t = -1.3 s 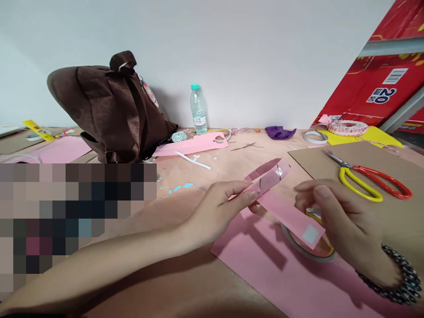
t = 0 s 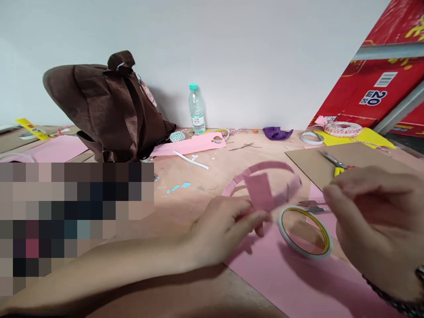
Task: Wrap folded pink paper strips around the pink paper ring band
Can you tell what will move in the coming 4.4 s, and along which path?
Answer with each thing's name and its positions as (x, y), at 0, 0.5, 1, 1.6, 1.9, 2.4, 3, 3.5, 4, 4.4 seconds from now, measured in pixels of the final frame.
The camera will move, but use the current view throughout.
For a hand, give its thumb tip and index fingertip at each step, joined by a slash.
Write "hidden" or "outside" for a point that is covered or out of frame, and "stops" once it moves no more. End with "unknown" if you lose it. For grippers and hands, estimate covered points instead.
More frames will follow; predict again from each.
pink paper ring band: (264, 185) (277, 194) (279, 194) (301, 219) (274, 192) (269, 191) (267, 203) (270, 217) (273, 198) (277, 206)
folded pink paper strip: (259, 192) (259, 201) (260, 198) (275, 219) (275, 217) (274, 213) (274, 208) (262, 206) hidden hidden
left hand: (267, 213)/(263, 238) (274, 224)/(270, 255) (276, 227)/(270, 235) (285, 240)/(267, 253) (265, 208)/(261, 208) (267, 208)/(270, 213) (275, 213)/(264, 206) (272, 215)/(266, 207) (275, 226)/(266, 213) (272, 239)/(266, 223)
right hand: (317, 189)/(329, 196) (265, 229)/(276, 230) (269, 213)/(284, 230) (275, 214)/(264, 217) (268, 208)/(268, 219) (264, 212)/(273, 236) (278, 216)/(281, 223) (273, 225)/(262, 228) (285, 223)/(280, 238) (294, 224)/(285, 240)

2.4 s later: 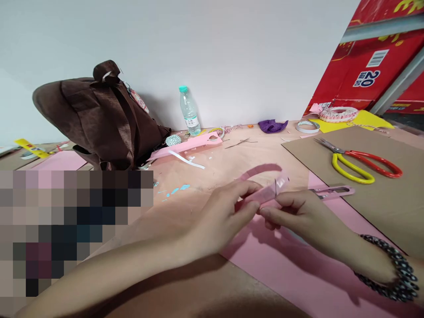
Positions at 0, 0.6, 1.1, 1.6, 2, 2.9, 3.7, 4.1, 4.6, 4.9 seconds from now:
pink paper ring band: (264, 185) (261, 197) (265, 210) (267, 191) (272, 199) (268, 193) (265, 185) (267, 181) (269, 171) (254, 175)
folded pink paper strip: (269, 206) (267, 201) (257, 200) hidden hidden hidden (260, 200) (267, 199) (274, 196) (268, 199)
left hand: (262, 201)/(266, 207) (268, 206)/(258, 200) (266, 208)/(260, 201) (270, 219)/(260, 207) (269, 232)/(261, 216) (272, 222)/(265, 211) (263, 204)/(249, 187) (266, 204)/(255, 208) (266, 202)/(271, 201) (262, 207)/(271, 204)
right hand: (260, 206)/(272, 229) (271, 209)/(276, 215) (269, 218)/(258, 222) (282, 215)/(277, 231) (290, 215)/(283, 232) (280, 218)/(272, 226) (260, 217)/(262, 225) (265, 217)/(272, 234) (284, 201)/(279, 221) (283, 207)/(278, 226)

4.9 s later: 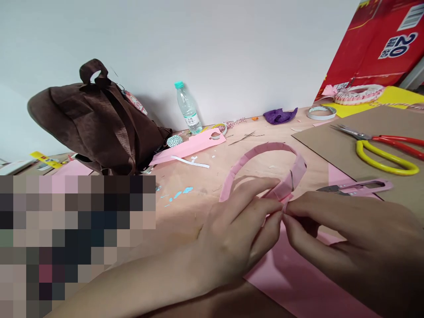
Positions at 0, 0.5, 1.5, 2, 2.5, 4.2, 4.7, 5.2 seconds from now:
pink paper ring band: (264, 175) (265, 178) (274, 179) (290, 194) (282, 190) (255, 177) (246, 184) (208, 187)
folded pink paper strip: (284, 205) (282, 205) (288, 219) (292, 228) (284, 221) hidden hidden hidden
left hand: (276, 216)/(289, 212) (273, 213)/(286, 212) (266, 205)/(271, 195) (276, 209)/(267, 188) (278, 207)/(284, 202) (268, 213)/(271, 212) (259, 203)/(265, 199) (223, 172)/(227, 164)
right hand: (305, 216)/(299, 238) (303, 217)/(303, 241) (315, 147)/(317, 140) unknown

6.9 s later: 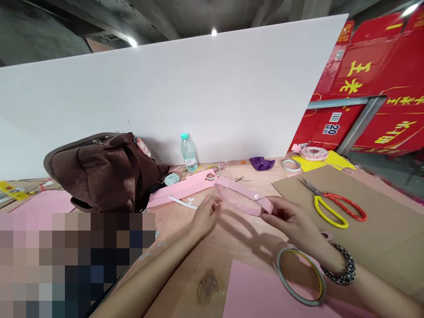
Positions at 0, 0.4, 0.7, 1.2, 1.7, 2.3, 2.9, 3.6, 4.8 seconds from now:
pink paper ring band: (244, 199) (240, 253) (246, 269) (237, 230) (251, 262) (261, 240) (262, 217) (252, 215) (226, 197)
tape roll with yellow core: (301, 276) (301, 276) (301, 276) (301, 276) (301, 276) (301, 276) (301, 276) (301, 276) (292, 293)
left hand: (219, 201)/(217, 195) (228, 214)/(234, 209) (246, 235)/(248, 239) (237, 233)/(236, 243) (217, 242)/(215, 276) (236, 244)/(247, 233) (223, 216)/(225, 202) (232, 226)/(197, 184) (269, 290)/(267, 279)
right hand: (260, 214)/(261, 216) (256, 221)/(252, 231) (260, 226)/(247, 209) (301, 193)/(295, 179) (277, 270)/(273, 267) (268, 260)/(255, 242) (284, 226)/(279, 218) (270, 243)/(273, 252) (280, 264)/(280, 273)

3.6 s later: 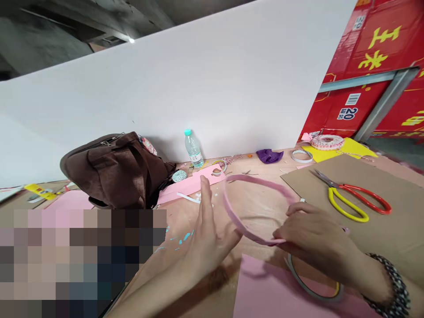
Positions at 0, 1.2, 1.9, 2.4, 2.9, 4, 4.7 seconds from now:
pink paper ring band: (260, 208) (233, 191) (233, 191) (233, 191) (233, 191) (230, 188) (233, 167)
tape roll with yellow core: (314, 276) (301, 292) (265, 211) stops
pink thread snips: (344, 231) (344, 231) hidden hidden (245, 254) hidden hidden
strip of white double-sided tape: hidden hidden (232, 252) (227, 268) (221, 272) hidden hidden
left hand: (238, 221)/(200, 180) (279, 284)/(277, 273) (218, 254)/(221, 258) (212, 290)/(221, 284) (206, 280)/(211, 281) (247, 196)/(244, 187) (228, 164)/(239, 163)
right hand: (280, 238)/(283, 247) (290, 258)/(291, 268) unknown

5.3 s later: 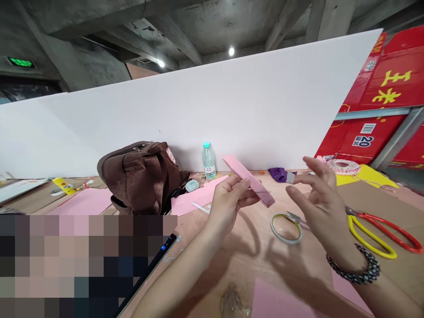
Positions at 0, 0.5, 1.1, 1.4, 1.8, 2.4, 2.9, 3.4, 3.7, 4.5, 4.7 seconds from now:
pink paper ring band: (248, 180) (259, 191) (265, 196) (263, 200) (263, 195) (262, 187) (262, 187) (270, 208) (255, 180) (266, 199) (270, 202)
strip of white double-sided tape: (291, 178) (300, 157) (298, 156) (297, 191) (280, 207) (281, 206) (281, 205) (291, 192) (303, 169) (307, 168) (314, 175)
left hand: (252, 179)/(254, 180) (236, 177)/(242, 177) (256, 182)/(259, 175) (258, 182)/(260, 179) (268, 191)/(270, 181) (271, 203)/(275, 181) (273, 203)/(270, 177) (272, 194)/(266, 181) (259, 188)/(247, 167) (283, 217)/(260, 163) (286, 219)/(265, 167)
right hand: (289, 186)/(289, 184) (271, 209)/(293, 160) (283, 193)/(294, 163) (294, 188)/(293, 192) (273, 196)/(279, 215) (274, 198)/(275, 207) (273, 194)/(274, 207) (289, 183)/(291, 191) (298, 178)/(303, 172) (297, 187)/(304, 172) (301, 193)/(311, 175)

